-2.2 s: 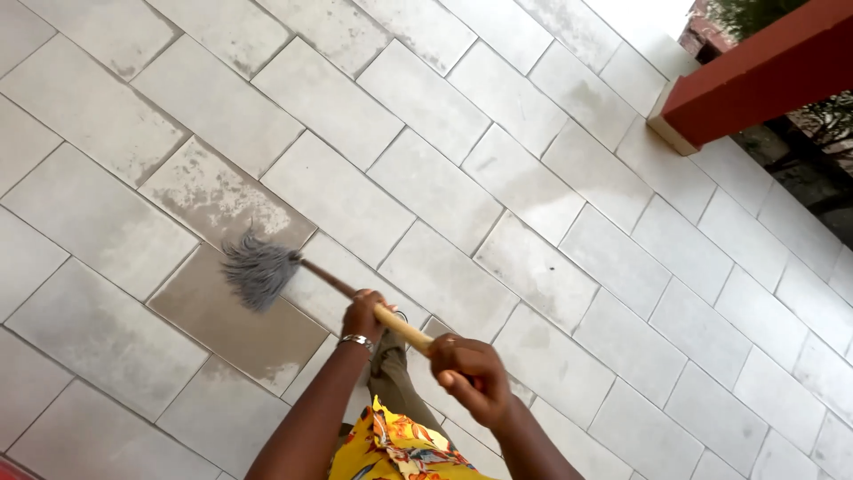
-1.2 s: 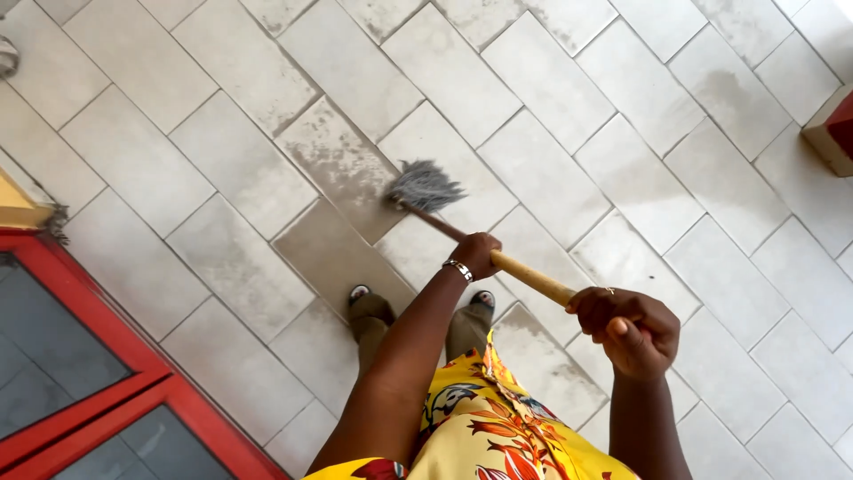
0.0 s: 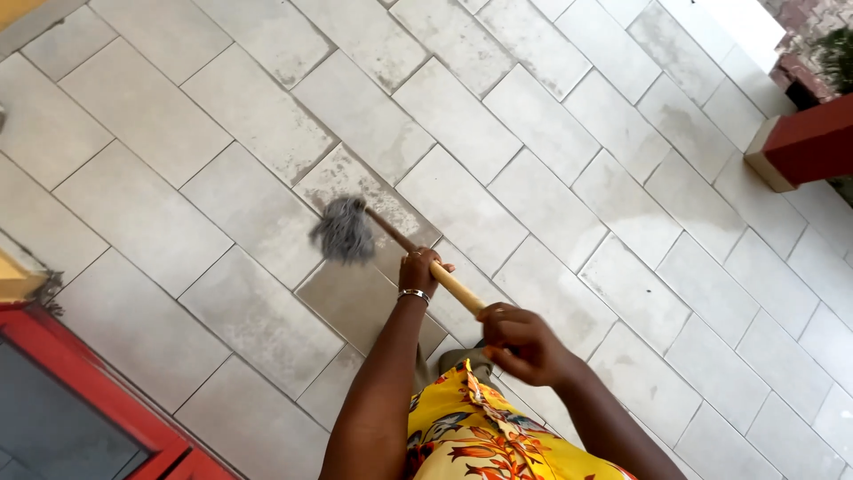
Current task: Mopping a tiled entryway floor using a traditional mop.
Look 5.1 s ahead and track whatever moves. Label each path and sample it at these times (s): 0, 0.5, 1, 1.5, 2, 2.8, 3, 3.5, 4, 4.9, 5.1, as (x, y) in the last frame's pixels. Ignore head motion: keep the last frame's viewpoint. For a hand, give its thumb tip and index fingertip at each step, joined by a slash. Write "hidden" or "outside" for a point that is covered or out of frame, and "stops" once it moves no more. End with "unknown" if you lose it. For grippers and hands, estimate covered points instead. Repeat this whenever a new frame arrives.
gray string mop with wooden handle: (401, 239) (328, 256) (293, 242) (411, 97) (375, 66) (99, 171) (67, 149) (216, 38) (358, 2) (75, 9) outside
left hand: (453, 266)/(437, 265) (388, 267)/(371, 268) (350, 248)/(336, 240) (463, 144)/(457, 132) (442, 117)/(434, 112) (212, 186)/(203, 192) (183, 177)/(173, 187) (304, 109)/(292, 106) (405, 97)/(399, 86) (192, 73)/(185, 71) (130, 68)/(115, 69)
right hand: (489, 347)/(506, 351) (427, 307)/(436, 301) (402, 212)/(388, 210) (531, 98)/(515, 92) (482, 46)/(470, 40) (202, 123)/(186, 120) (142, 125)/(127, 126) (246, 44)/(229, 38) outside outside outside

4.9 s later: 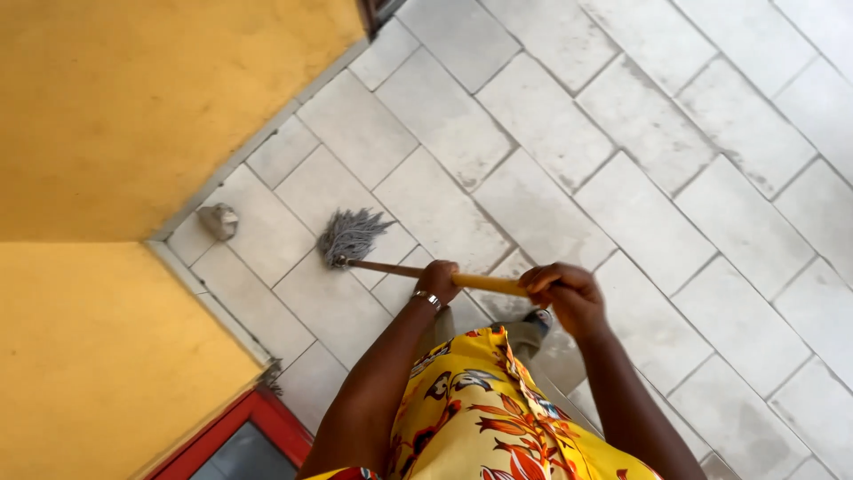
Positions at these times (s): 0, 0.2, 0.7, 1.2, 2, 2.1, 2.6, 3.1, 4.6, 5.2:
gray string mop with wooden handle: (403, 271) (347, 268) (441, 227) (491, 215) (379, 229) (405, 230) (566, 314) (644, 386) (553, 228) (652, 344)
left hand: (463, 282)/(456, 279) (410, 278)/(399, 281) (500, 265)/(486, 265) (535, 262)/(525, 261) (414, 258)/(407, 257) (440, 262)/(430, 259) (560, 367)/(562, 357) (600, 424)/(604, 418) (518, 291)/(517, 277) (580, 371)/(585, 365)
right hand: (547, 292)/(537, 291) (455, 309)/(448, 313) (529, 339)/(513, 332) (576, 333)/(561, 331) (456, 293)/(449, 289) (485, 297)/(479, 293) (667, 458)/(663, 446) outside (582, 355)/(582, 339) (618, 402)/(625, 391)

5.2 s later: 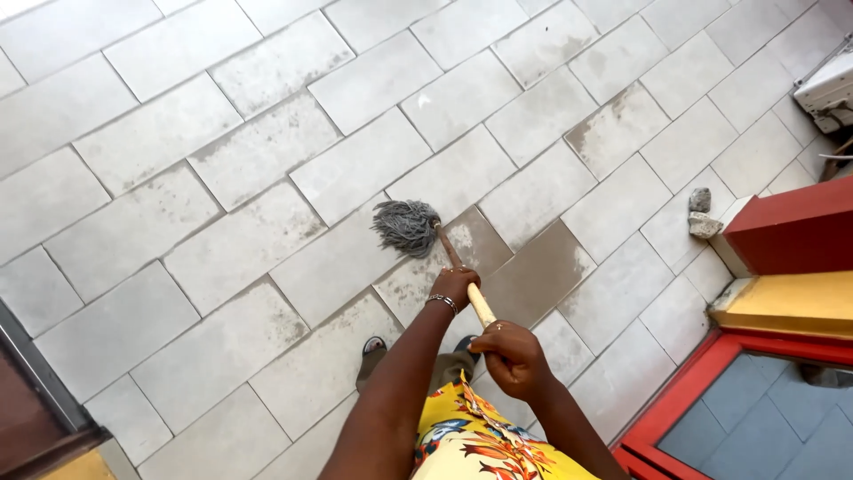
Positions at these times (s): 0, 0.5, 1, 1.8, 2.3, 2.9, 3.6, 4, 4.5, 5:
gray string mop with wooden handle: (453, 255) (391, 268) (254, 335) (317, 248) (461, 124) (440, 105) (301, 100) (191, 133) (198, 115) (230, 135)
left hand: (480, 293)/(475, 287) (442, 292)/(440, 289) (320, 327)/(321, 326) (376, 255)/(361, 261) (495, 179)/(482, 166) (438, 172)/(426, 161) (346, 126)/(327, 131) (292, 139)/(277, 139) (292, 158)/(268, 121) (314, 157)/(299, 167)
right hand: (491, 349)/(479, 348) (485, 329)/(474, 327) (359, 334)/(350, 332) (399, 245)/(390, 245) (508, 145)/(501, 135) (444, 188)/(430, 145) (322, 160)/(322, 151) (248, 171)/(249, 161) (263, 109)/(263, 88) (296, 90)/(305, 78)

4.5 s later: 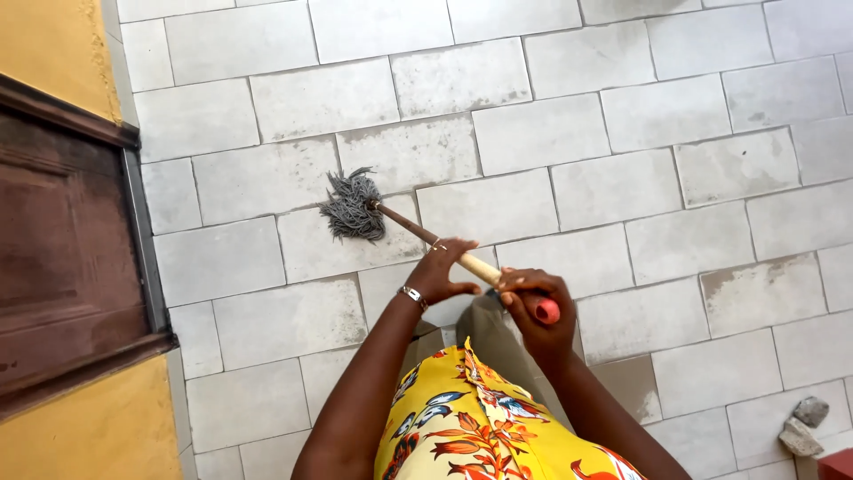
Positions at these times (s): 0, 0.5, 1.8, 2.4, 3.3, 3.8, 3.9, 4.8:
gray string mop with wooden handle: (425, 235) (432, 238) (516, 157) (293, 132) (400, 69) (457, 22) (492, 7) outside
left hand: (480, 293)/(474, 243) (481, 257)/(463, 260) (560, 202)/(544, 202) (357, 172)/(354, 169) (445, 138)/(436, 127) (473, 99)/(460, 93) (502, 86)/(493, 79) (628, 66)/(610, 61)
right hand: (502, 294)/(516, 281) (536, 275)/(552, 270) (594, 219)/(608, 218) (364, 170)/(374, 165) (418, 111)/(434, 110) (484, 49)/(511, 49) (543, 19)/(570, 22) outside

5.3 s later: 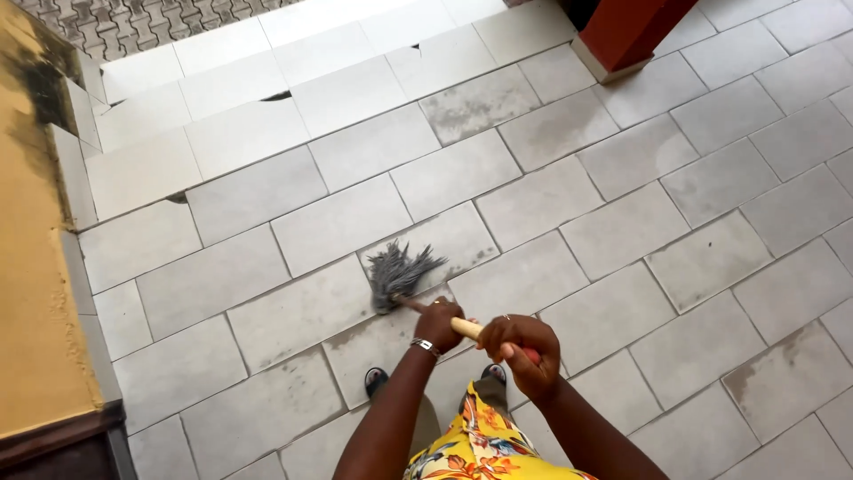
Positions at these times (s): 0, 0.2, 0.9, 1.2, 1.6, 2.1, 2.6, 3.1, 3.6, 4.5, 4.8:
gray string mop with wooden handle: (418, 307) (309, 346) (287, 329) (351, 284) (363, 287) (462, 260) (616, 236) (583, 224) (406, 267) (224, 316) (294, 267)
left hand: (474, 323)/(459, 326) (383, 343)/(370, 347) (355, 339)/(345, 339) (398, 312)/(386, 311) (394, 315)/(386, 313) (474, 293)/(464, 292) (593, 284)/(582, 277) (575, 277)/(561, 270) (449, 292)/(446, 290) (304, 320)/(289, 312) (360, 283)/(349, 280)
right hand: (501, 346)/(506, 358) (382, 359)/(387, 369) (325, 389)/(330, 390) (348, 372)/(360, 371) (370, 359)/(380, 361) (501, 316)/(516, 321) (628, 297)/(646, 303) (645, 280)/(650, 286) (509, 283)/(512, 293) (285, 342)/(296, 340) (351, 282)/(365, 285)

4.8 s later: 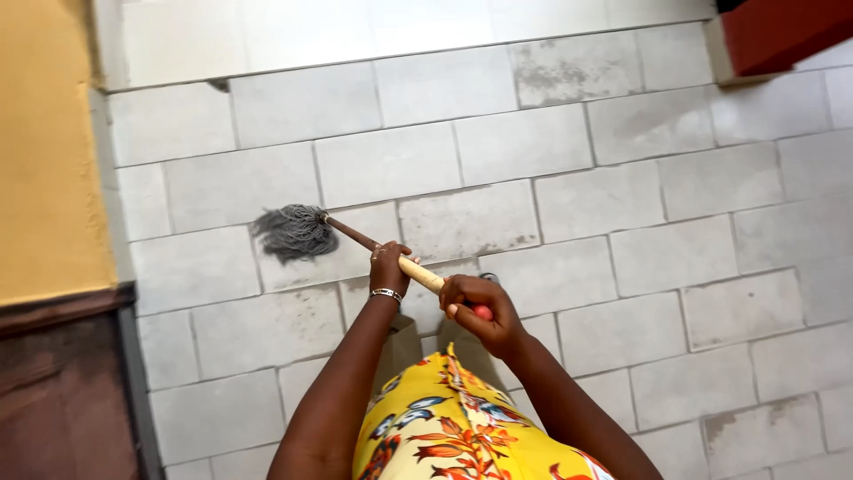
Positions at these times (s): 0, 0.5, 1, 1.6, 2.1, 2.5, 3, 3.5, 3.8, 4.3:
gray string mop with wooden handle: (365, 241) (617, 195) (700, 185) (583, 153) (355, 140) (291, 134) (428, 71) (620, 34) (628, 43) outside
left hand: (416, 258)/(406, 252) (598, 246)/(593, 240) (627, 230)/(633, 223) (557, 207)/(548, 199) (403, 184)/(399, 180) (353, 176)/(337, 176) (467, 138)/(449, 136) (595, 93)/(590, 97) (596, 112)/(598, 111) (607, 47)/(603, 37)
right hand: (448, 309)/(461, 315) (690, 284)/(703, 287) (725, 252)/(737, 262) (632, 197)/(642, 208) (430, 153)/(440, 161) (349, 174)/(365, 175) (503, 101)/(521, 98) (623, 66)/(639, 63) (629, 67)/(644, 68) outside

